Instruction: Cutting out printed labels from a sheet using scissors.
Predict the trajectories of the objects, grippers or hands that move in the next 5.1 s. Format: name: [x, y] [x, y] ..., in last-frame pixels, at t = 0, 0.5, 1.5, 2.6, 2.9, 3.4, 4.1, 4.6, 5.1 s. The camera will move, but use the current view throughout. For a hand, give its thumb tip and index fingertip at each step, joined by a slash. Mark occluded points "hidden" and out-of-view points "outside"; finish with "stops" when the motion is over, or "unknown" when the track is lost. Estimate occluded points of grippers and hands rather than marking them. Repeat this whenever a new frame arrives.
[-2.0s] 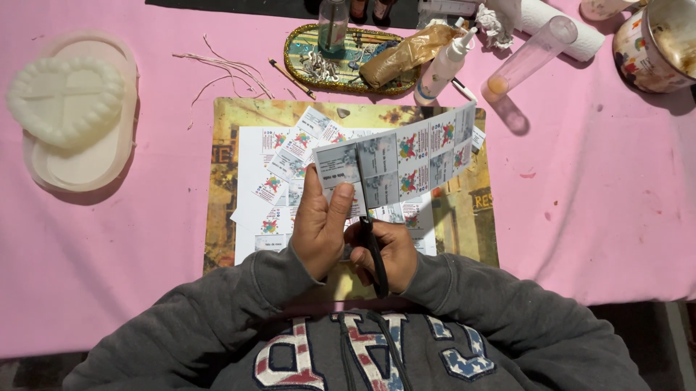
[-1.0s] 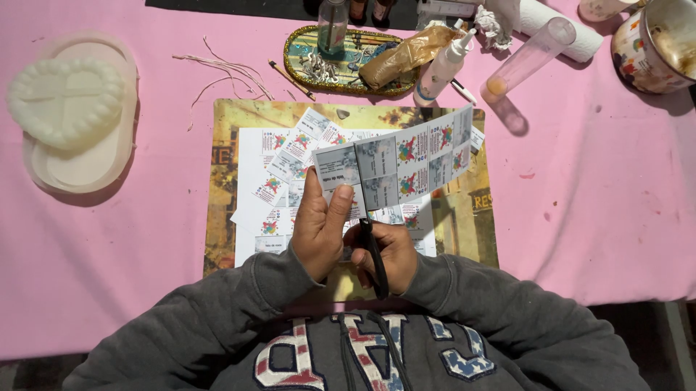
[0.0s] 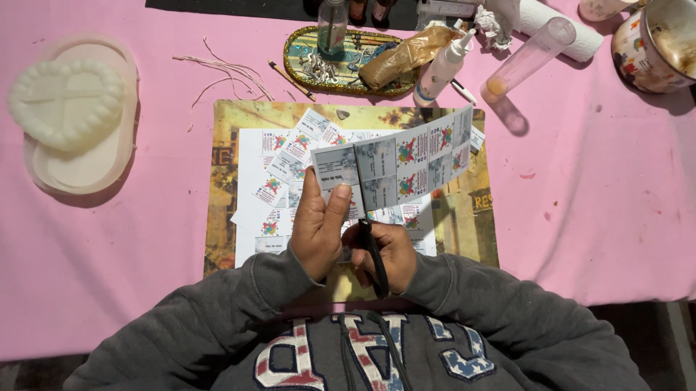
black-handled scissors: [365, 227] [366, 227] [364, 227] [364, 223] [364, 222] [374, 227] [379, 223] [378, 212] [443, 139]
two-row printed label sheet: [400, 164] [398, 165] [401, 164] [389, 161] [367, 155] [367, 154] [386, 169] stops
short label strip with grey end: hidden hidden hidden hidden hidden hidden [351, 198] [345, 195] [325, 199]
left hand: [343, 190]/[349, 167] [343, 188]/[347, 165] [340, 187]/[342, 155] [336, 181]/[341, 159] [334, 179]/[336, 155] [323, 173]/[333, 155] [345, 198]/[363, 181] [341, 192]/[358, 175] [318, 204]/[305, 195]
right hand: [357, 255]/[346, 246] [357, 254]/[344, 246] [363, 257]/[343, 251] [375, 255]/[342, 252] [366, 244]/[342, 247] [390, 259]/[355, 267] [356, 247]/[358, 249] [359, 238]/[354, 232] [418, 163]/[444, 149]

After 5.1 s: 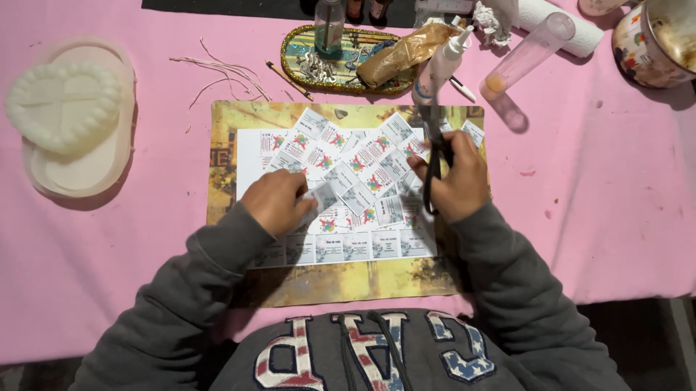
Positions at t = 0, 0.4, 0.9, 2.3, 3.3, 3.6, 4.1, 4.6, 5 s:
black-handled scissors: [435, 136] [403, 131] [406, 124] [413, 163] [361, 220] stops
two-row printed label sheet: [370, 168] [366, 167] [366, 167] [366, 142] [312, 120] [316, 124] [318, 125] [319, 125] [313, 120]
left hand: [312, 205]/[299, 196] [362, 219]/[343, 157] [359, 210]/[331, 150] [331, 179]/[331, 174] [311, 169]/[306, 170] [314, 171]/[310, 166] [315, 174]/[312, 168] [314, 174]/[311, 165] [310, 171]/[307, 165]
right hand: [411, 161]/[436, 146] [400, 159]/[417, 127] [392, 160]/[419, 122] [383, 186]/[395, 165] [366, 263]/[342, 239] [366, 261]/[342, 238] [365, 258]/[341, 237] [362, 257]/[341, 236] [359, 257]/[346, 236]

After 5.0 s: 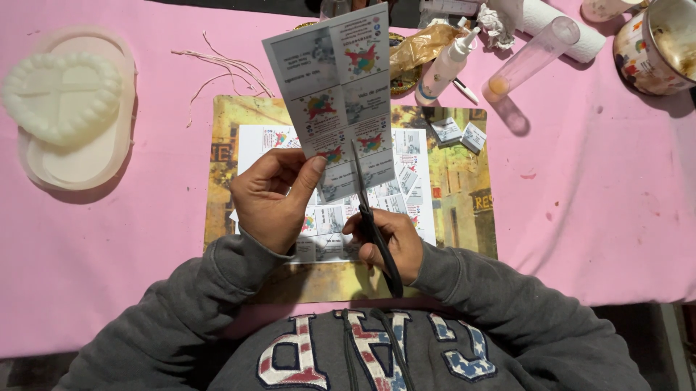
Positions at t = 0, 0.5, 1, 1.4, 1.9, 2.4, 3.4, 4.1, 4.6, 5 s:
black-handled scissors: [365, 213] [367, 214] [367, 215] [367, 216] [368, 214] [369, 214] [374, 221] [362, 225] [365, 228] [366, 230]
two-row printed label sheet: [340, 108] [332, 103] [331, 104] [330, 104] [337, 108] [343, 113] [349, 121] [328, 136] [331, 140] [332, 142]
left hand: [318, 166]/[315, 160] [314, 161]/[311, 161] [313, 162]/[310, 163] [313, 162]/[310, 163] [319, 167]/[315, 167] [323, 170]/[321, 171] [327, 177]/[327, 180] [314, 168]/[314, 169] [316, 169]/[318, 169] [317, 171]/[315, 176]
right hand: [365, 254]/[350, 233] [356, 252]/[353, 237] [355, 252]/[355, 238] [353, 252]/[355, 238] [353, 251]/[354, 237] [354, 249]/[355, 237] [356, 248]/[354, 234] [348, 260]/[351, 244] stops

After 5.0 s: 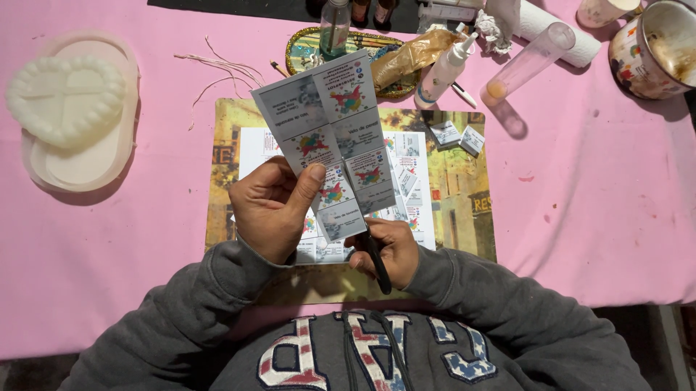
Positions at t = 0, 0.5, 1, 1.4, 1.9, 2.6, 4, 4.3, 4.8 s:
black-handled scissors: [367, 231] [367, 231] [359, 233] [432, 211] [480, 163] [399, 219] [377, 216] stops
two-row printed label sheet: [333, 143] [333, 143] [326, 136] [329, 132] [379, 179] [330, 139] [345, 159] stops
left hand: [318, 172]/[316, 177] [318, 173]/[318, 175] [311, 168]/[315, 168] [301, 151]/[302, 144] [346, 210]/[350, 193] [299, 174]/[304, 161] [317, 190]/[321, 180] stops
right hand: [350, 264]/[351, 247] [348, 263]/[348, 244] [348, 270]/[347, 247] [416, 260]/[391, 234] [418, 181]/[445, 171] [425, 264]/[381, 237] [392, 259]/[362, 240] stops

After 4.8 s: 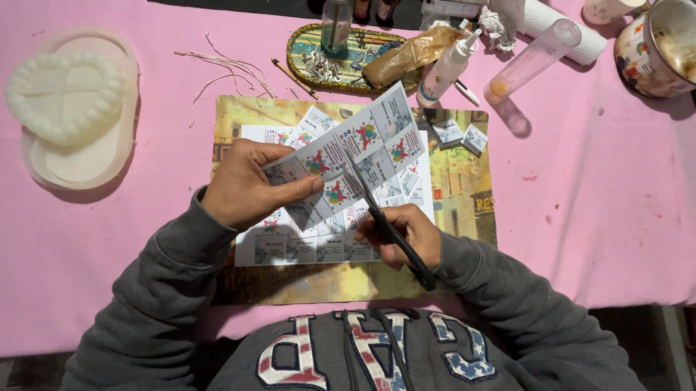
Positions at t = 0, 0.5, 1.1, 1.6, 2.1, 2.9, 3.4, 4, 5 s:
black-handled scissors: [376, 212] [376, 213] [374, 214] [370, 223] [369, 221] [371, 225] [392, 208] [430, 175] [394, 204]
two-row printed label sheet: [345, 155] [342, 155] [341, 157] [343, 170] [347, 174] [367, 170] [383, 169] stops
small two-label paper piece: hidden hidden hidden hidden hidden hidden [314, 184] [337, 201] [335, 184]
left hand: [316, 186]/[319, 176] [313, 186]/[319, 172] [313, 188]/[319, 176] [308, 175]/[312, 175] [313, 180]/[317, 179] [321, 186]/[324, 185] [324, 176]/[328, 176] [346, 186]/[345, 189] [341, 187]/[339, 171]
right hand: [386, 256]/[361, 236] [378, 258]/[364, 239] [370, 259]/[366, 243] [372, 265]/[363, 247] [370, 264]/[361, 247] [368, 265]/[362, 248] [380, 246]/[369, 232] [388, 205]/[408, 188] [398, 240]/[371, 213]

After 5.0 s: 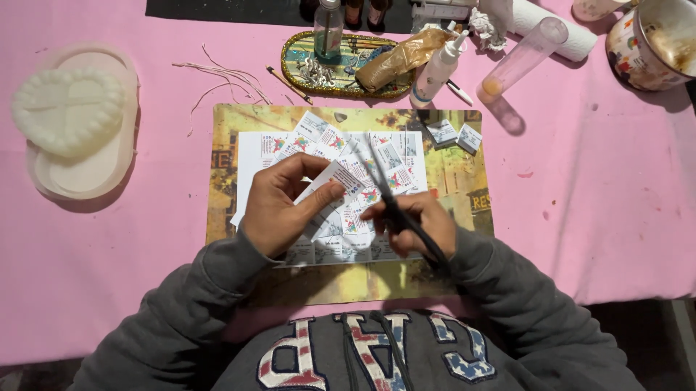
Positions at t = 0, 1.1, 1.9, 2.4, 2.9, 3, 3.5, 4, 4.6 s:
black-handled scissors: [391, 206] [369, 221] stops
right hand: [395, 242]/[369, 215] [372, 263]/[348, 238] [368, 260]/[348, 236] stops

